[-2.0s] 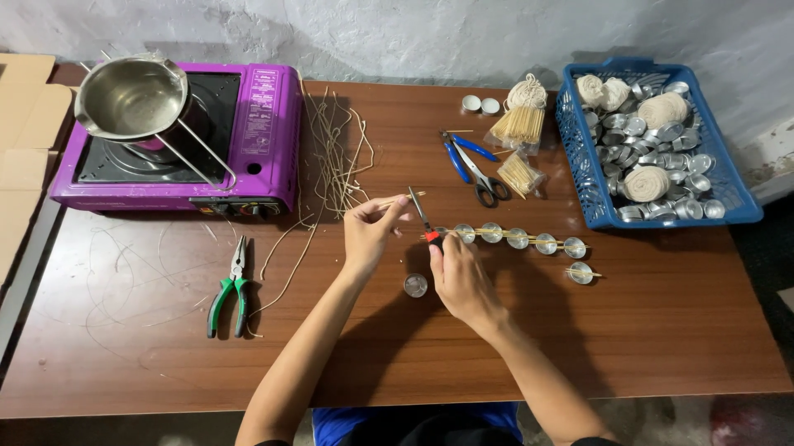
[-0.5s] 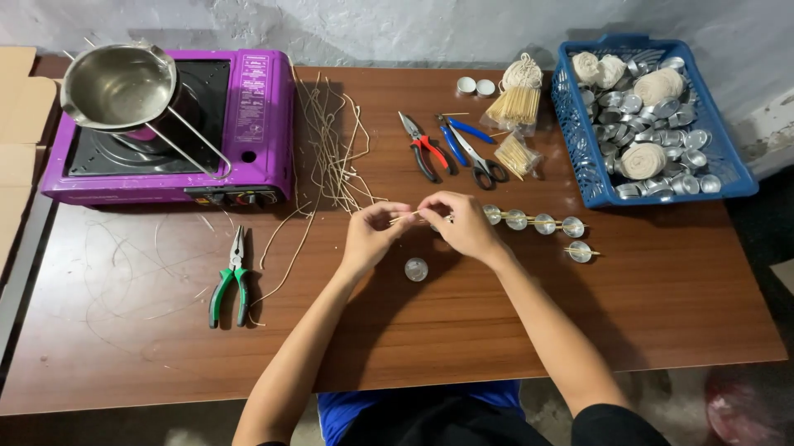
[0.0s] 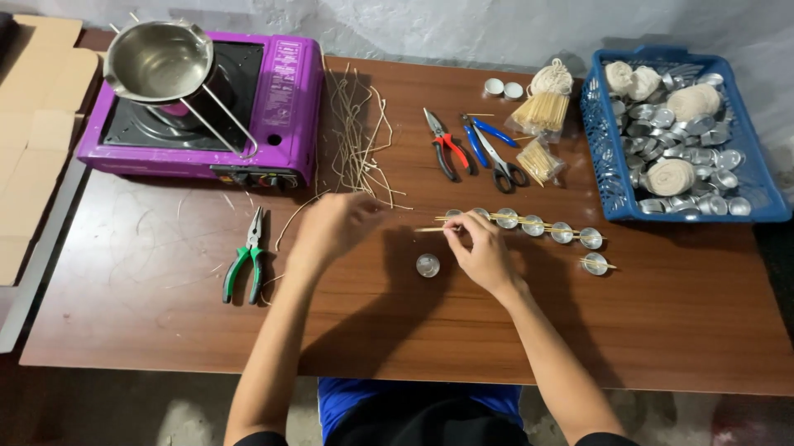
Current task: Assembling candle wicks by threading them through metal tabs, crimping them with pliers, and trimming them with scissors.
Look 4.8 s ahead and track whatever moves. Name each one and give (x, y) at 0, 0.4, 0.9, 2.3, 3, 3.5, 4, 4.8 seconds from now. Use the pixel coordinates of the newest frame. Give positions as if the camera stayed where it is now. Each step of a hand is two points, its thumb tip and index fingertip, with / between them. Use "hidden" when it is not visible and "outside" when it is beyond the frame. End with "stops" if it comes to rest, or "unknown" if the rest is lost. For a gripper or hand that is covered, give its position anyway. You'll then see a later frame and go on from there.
black-handled scissors: (500, 165) (500, 165) (500, 165) (499, 170) (428, 230) (421, 232) (420, 229) (514, 175)
pair of toothpicks: (433, 229) (409, 245) stops
long waxed wick string: (285, 229) (306, 218) (332, 203) (318, 221) (318, 221) (320, 221) (321, 218) (290, 272)
left hand: (385, 219)/(381, 211) (310, 207)/(307, 194) (342, 209)/(338, 202) (392, 191)/(394, 189) (406, 203)/(407, 203) (406, 207)/(406, 207) (409, 203)/(407, 201) (361, 202)/(361, 198)
right hand: (445, 230)/(446, 227) (420, 245)/(420, 243) (418, 242)/(419, 239) (507, 197)/(500, 172) (423, 265)/(420, 246) (409, 255)/(414, 251) (415, 247)/(425, 248) (516, 192)/(516, 177)

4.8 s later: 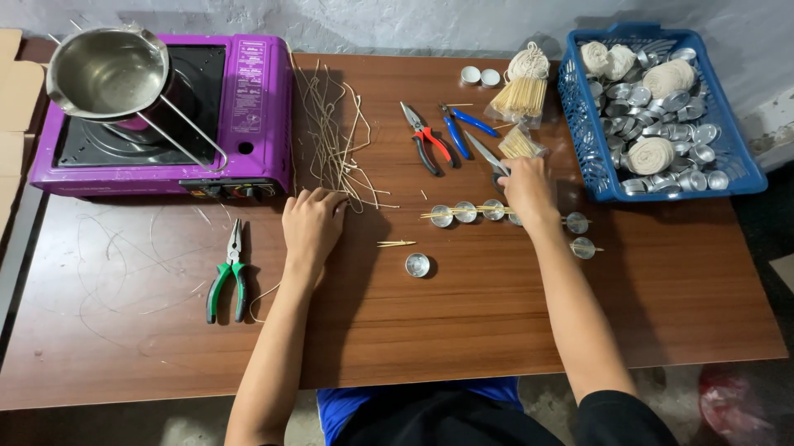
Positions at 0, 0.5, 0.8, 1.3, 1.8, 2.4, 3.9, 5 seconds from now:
black-handled scissors: (498, 165) (476, 147) (486, 158) stops
pair of toothpicks: (396, 243) (396, 243) (396, 243) (396, 243) (393, 243) (403, 227) (408, 218) (412, 227)
long waxed wick string: (275, 286) (299, 242) stops
short wick piece: (423, 195) (423, 195) (423, 195) (383, 205) (352, 195) (379, 208) (406, 217) (413, 227)
left hand: (343, 206)/(343, 201) (352, 211)/(350, 206) (359, 211)/(356, 207) (385, 207)/(386, 199) (355, 192)/(357, 193) (383, 206)/(383, 201) (411, 227)/(399, 205) (411, 226)/(413, 220)
right hand: (501, 181)/(500, 166) (469, 169)/(465, 164) (423, 200)/(424, 197) (384, 215)/(382, 208) (405, 245)/(404, 233) (413, 235)/(412, 231) (420, 223)/(413, 217) (418, 233)/(414, 224)

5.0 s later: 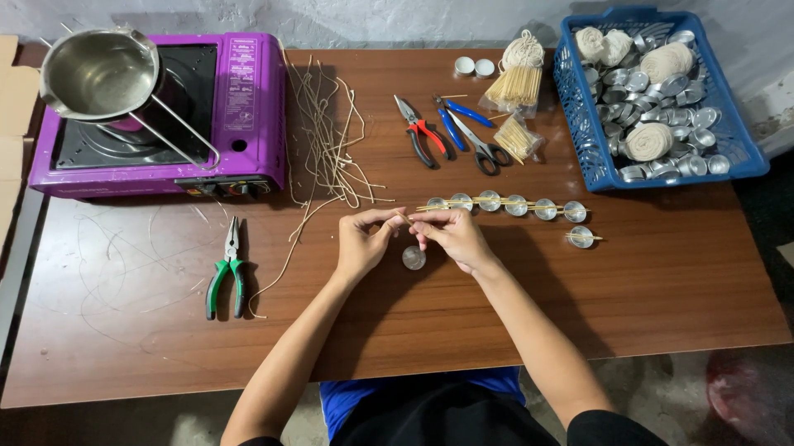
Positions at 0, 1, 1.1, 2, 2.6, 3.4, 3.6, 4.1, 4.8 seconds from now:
left hand: (406, 218)/(408, 212) (407, 215)/(408, 211) (406, 215)/(408, 212) (399, 217)/(403, 230) (395, 218)/(402, 231) (405, 222)/(403, 210) (411, 226)/(404, 212) stops

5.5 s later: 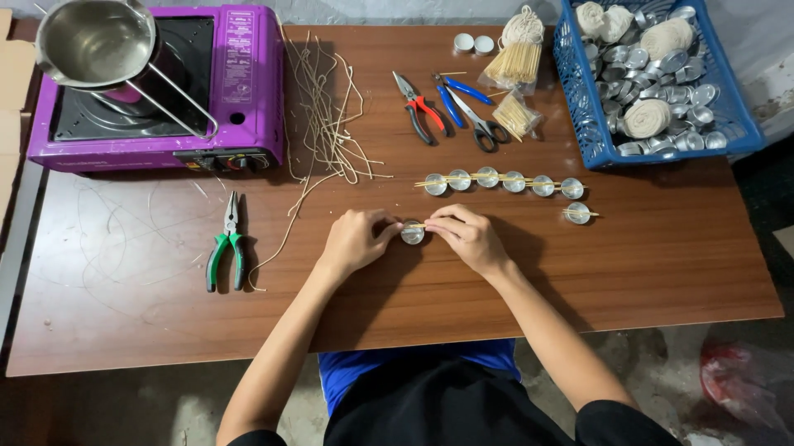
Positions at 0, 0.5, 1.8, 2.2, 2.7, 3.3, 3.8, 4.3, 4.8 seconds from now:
pair of toothpicks: (414, 227) (423, 229) (430, 227) (526, 212) (548, 209) (550, 211) (553, 210) (555, 202) (555, 202)
aluminium tealight cup: (413, 232) (422, 234) (432, 228) (525, 213) (547, 212) (548, 213) (551, 212) (555, 203) (555, 203)
short wick piece: (413, 229) (422, 231) (432, 228) (526, 213) (549, 210) (550, 211) (552, 211) (555, 202) (555, 202)
right hand: (429, 226)/(427, 225) (436, 228)/(436, 228) (429, 242)/(430, 217) (520, 229)/(526, 202) (538, 225)/(547, 203) (541, 229)/(552, 206) (542, 228)/(552, 206) (543, 231)/(560, 201) (547, 224)/(564, 194)

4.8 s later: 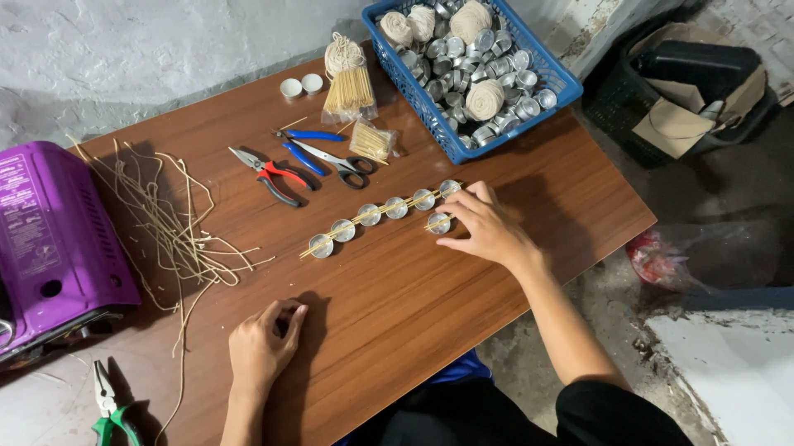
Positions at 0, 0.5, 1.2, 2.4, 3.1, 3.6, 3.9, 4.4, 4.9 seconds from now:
aluminium tealight cup: hidden hidden (457, 60) (304, 320) stops
left hand: (301, 310)/(297, 312) (297, 309)/(290, 317) (296, 306)/(289, 312) (239, 285)/(228, 275) (233, 257)/(229, 256) (231, 252)/(224, 254) (233, 253)/(223, 254) (237, 256)/(230, 254) (238, 256)/(233, 253)
right hand: (437, 244)/(439, 212) (447, 84)/(452, 75) (459, 75)/(453, 65) (330, 304)/(317, 280) (349, 179)/(350, 168) (347, 181)/(344, 159) (348, 185)/(342, 171) (394, 154)/(391, 145) (392, 175)/(391, 167)

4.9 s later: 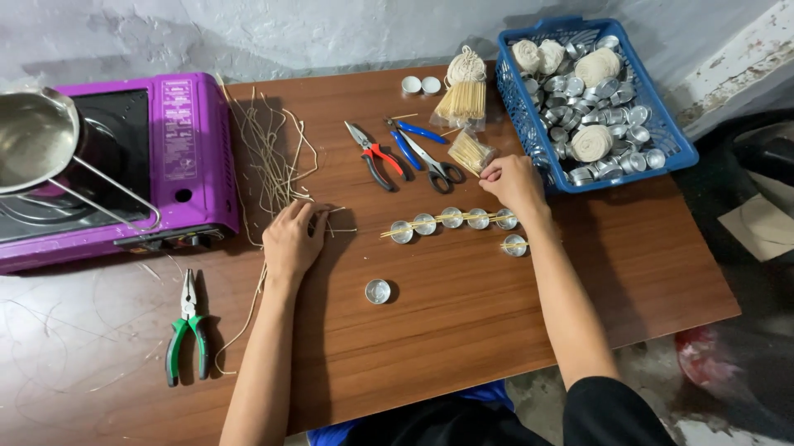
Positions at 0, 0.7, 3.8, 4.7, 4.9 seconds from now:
pair of toothpicks: (478, 173) (479, 172) (399, 265) (378, 254) (379, 250)
left hand: (327, 215)/(324, 211) (326, 214)/(325, 209) (270, 432)/(263, 429) (378, 254)/(371, 245) (380, 252)/(372, 241)
right hand: (481, 184)/(482, 177) (486, 186)/(487, 182) (406, 272)/(409, 273) (380, 264)/(377, 258) (380, 262)/(380, 251)

